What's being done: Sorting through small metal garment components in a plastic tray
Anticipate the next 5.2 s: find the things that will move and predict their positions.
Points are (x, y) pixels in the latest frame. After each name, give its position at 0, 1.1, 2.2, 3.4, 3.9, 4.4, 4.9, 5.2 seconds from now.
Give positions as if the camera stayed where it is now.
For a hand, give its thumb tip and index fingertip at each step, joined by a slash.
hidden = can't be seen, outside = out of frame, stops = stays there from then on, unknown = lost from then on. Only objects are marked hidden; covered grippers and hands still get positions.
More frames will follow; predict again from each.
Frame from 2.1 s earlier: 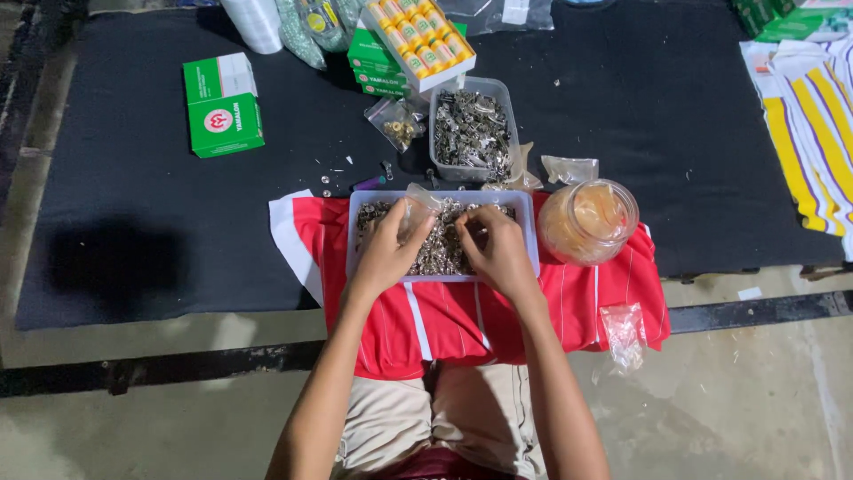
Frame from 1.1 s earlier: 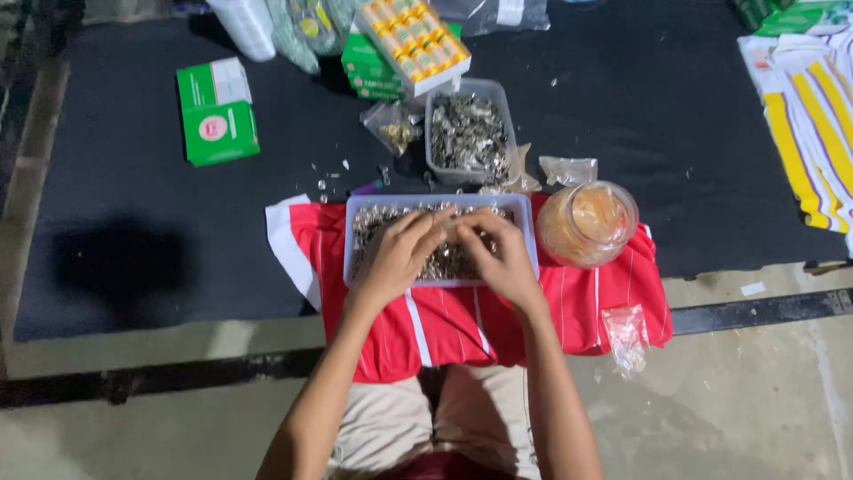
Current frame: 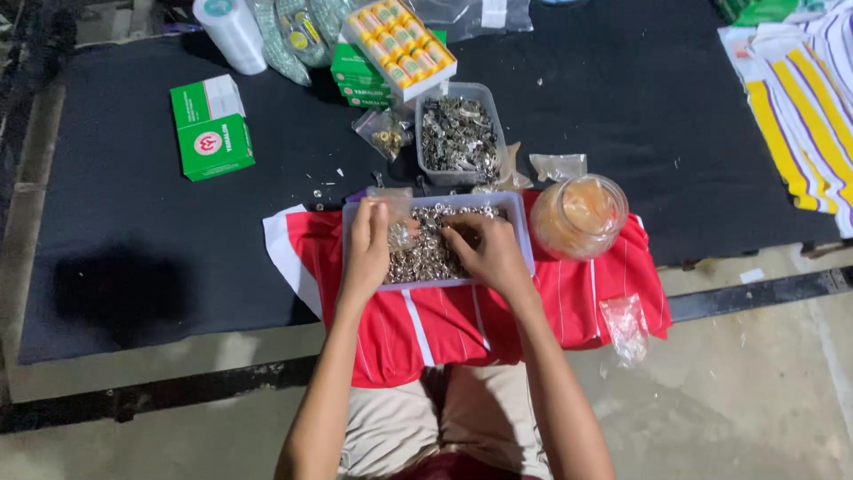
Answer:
small clear plastic bag of metal snaps: (395, 217) (413, 226) (425, 231) (419, 243) (416, 238) (417, 239) (410, 233) (412, 241)
left hand: (388, 206)/(392, 201) (427, 242)/(422, 221) (435, 240)/(438, 230) (435, 253)/(436, 249) (435, 244)/(436, 232) (434, 249)/(433, 243) (430, 236)/(430, 236) (427, 246)/(435, 238)
right hand: (445, 233)/(442, 219) (448, 227)/(462, 239) (450, 242)/(445, 231) (442, 249)/(441, 235) (444, 249)/(438, 236) (447, 240)/(446, 236) (447, 242)/(446, 233) (438, 249)/(436, 236)

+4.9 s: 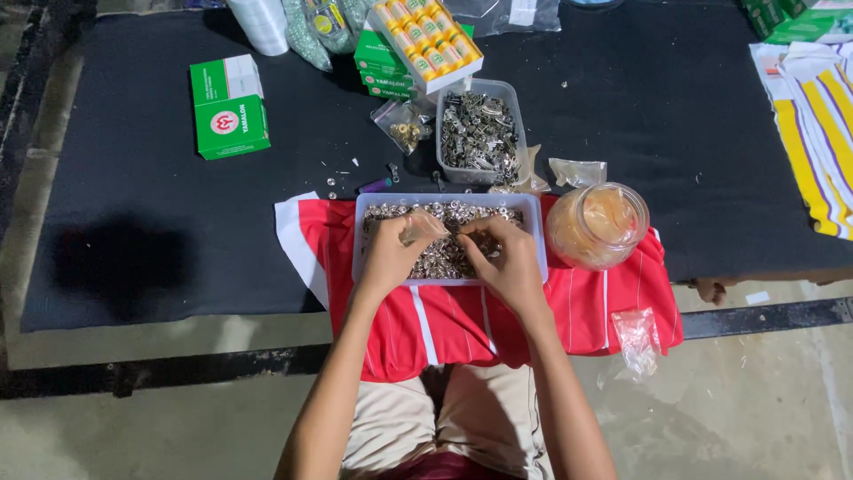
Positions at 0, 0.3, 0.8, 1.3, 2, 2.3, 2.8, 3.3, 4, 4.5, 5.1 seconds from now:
small clear plastic bag of metal snaps: (422, 228) (425, 236) (431, 227) (418, 222) (429, 193) (428, 194) (425, 193) (433, 196) (413, 196) (419, 194) (424, 207)
left hand: (443, 232)/(443, 232) (440, 243)/(448, 235) (450, 237)/(446, 212) (429, 223)/(433, 212) (452, 202)/(445, 203) (447, 204)/(434, 187) (441, 210)/(431, 188) (442, 208)/(442, 194) (432, 213)/(425, 189) (427, 199)/(428, 193) (438, 217)/(443, 192)
right hand: (461, 240)/(460, 231) (452, 246)/(450, 233) (467, 230)/(470, 221) (471, 222)/(464, 204) (460, 232)/(458, 212) (473, 221)/(467, 205) (479, 214)/(472, 205) (475, 232)/(483, 214) (468, 231)/(474, 214) (471, 228)/(473, 210) (451, 208)/(452, 202)

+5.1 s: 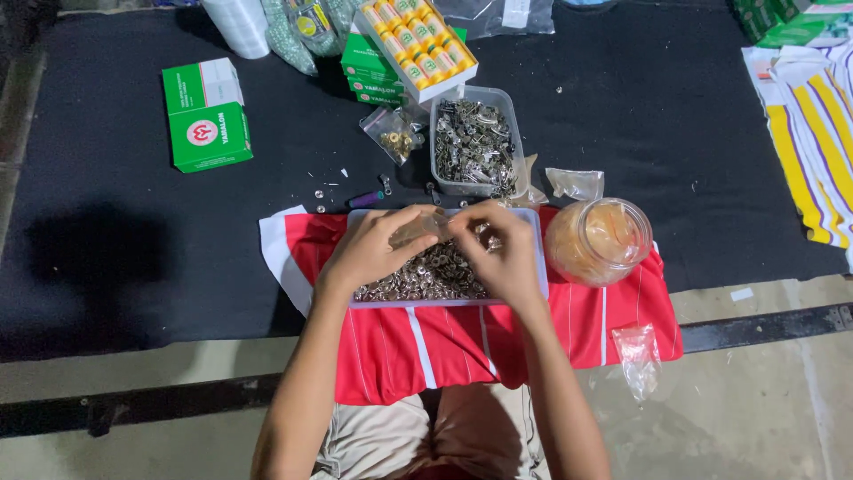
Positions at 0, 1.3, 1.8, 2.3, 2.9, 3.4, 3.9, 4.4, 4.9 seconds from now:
small clear plastic bag of metal snaps: (421, 228) (406, 211) (382, 202) (380, 202) (390, 201) (412, 227) stops
left hand: (436, 239)/(441, 212) (409, 211)/(407, 193) (379, 186)/(386, 172) (376, 186)/(384, 168) (388, 189)/(394, 172) (438, 259)/(420, 211) (432, 243)/(422, 238) (432, 248)/(419, 239) (426, 245)/(407, 245)
right hand: (449, 229)/(451, 223) (442, 255)/(435, 234) (425, 266)/(416, 248) (412, 254)/(399, 249) (406, 257)/(395, 248) (439, 238)/(435, 228) (436, 246)/(436, 230) stops

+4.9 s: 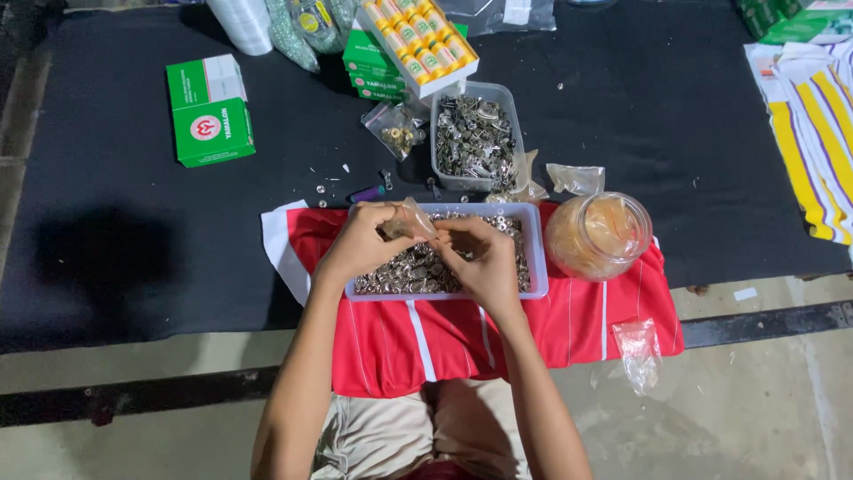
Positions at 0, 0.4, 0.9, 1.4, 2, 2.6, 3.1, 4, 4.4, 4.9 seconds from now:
small clear plastic bag of metal snaps: (408, 221) (419, 222) (417, 211) (381, 190) (395, 198) (416, 212) (416, 212) (389, 197) (371, 193) (372, 192)
left hand: (425, 238)/(406, 238) (435, 249)/(429, 197) (429, 228)/(425, 203) (379, 183)/(392, 175) (398, 196)/(388, 185) (427, 224)/(406, 195) (427, 220)/(402, 189) (411, 218)/(393, 188) (388, 192)/(381, 175) (386, 188)/(383, 169)
right hand: (433, 243)/(434, 223) (448, 226)/(453, 215) (464, 221)/(456, 196) (407, 285)/(407, 235) (411, 264)/(402, 238) (444, 267)/(437, 231) (458, 249)/(442, 231) (396, 287)/(397, 270) (374, 290)/(380, 252) (393, 266)/(389, 254)

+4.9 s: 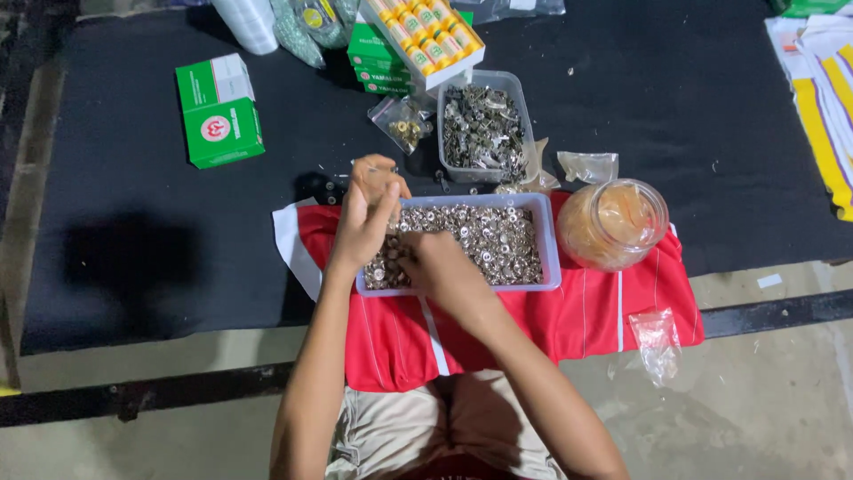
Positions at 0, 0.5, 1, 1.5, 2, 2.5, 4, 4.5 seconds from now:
small clear plastic bag of metal snaps: (381, 189) (420, 220) (426, 234) (421, 230) (425, 229) (433, 235) (433, 235) (410, 202)
left hand: (395, 184)/(391, 165) (434, 240)/(435, 203) (434, 251)/(442, 225) (432, 246)/(440, 222) (444, 251)/(444, 211) (441, 262)/(450, 220) (443, 260)/(448, 220) (438, 210)/(418, 203)
right hand: (404, 262)/(399, 250) (461, 252)/(455, 222) (460, 245)/(449, 227) (466, 227)/(452, 210) (455, 244)/(465, 224) (456, 246)/(469, 235) (454, 236)/(463, 231) (476, 241)/(468, 222)

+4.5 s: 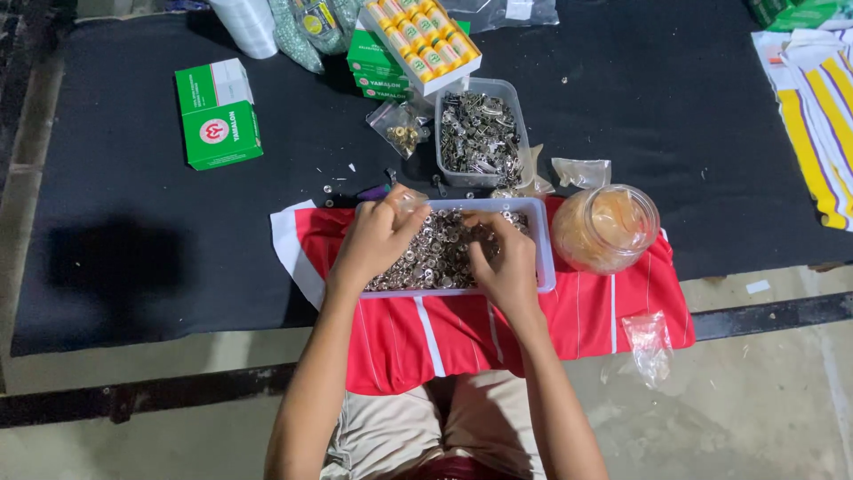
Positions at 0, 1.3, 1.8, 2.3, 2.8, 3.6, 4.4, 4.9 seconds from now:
small clear plastic bag of metal snaps: (408, 204) (425, 229) (428, 233) (422, 239) (421, 242) (419, 237) stops
left hand: (435, 212)/(415, 205) (438, 251)/(446, 209) (436, 257)/(444, 220) (434, 242)/(446, 228) (441, 251)/(447, 236) (432, 242)/(437, 231) (433, 235)/(439, 225) (445, 264)/(449, 219)
right hand: (473, 243)/(466, 224) (463, 233)/(464, 223) (457, 238)/(461, 226) (456, 247)/(459, 234) (454, 249)/(452, 242) (444, 250)/(439, 233) (451, 244)/(446, 229) (460, 239)/(460, 232)

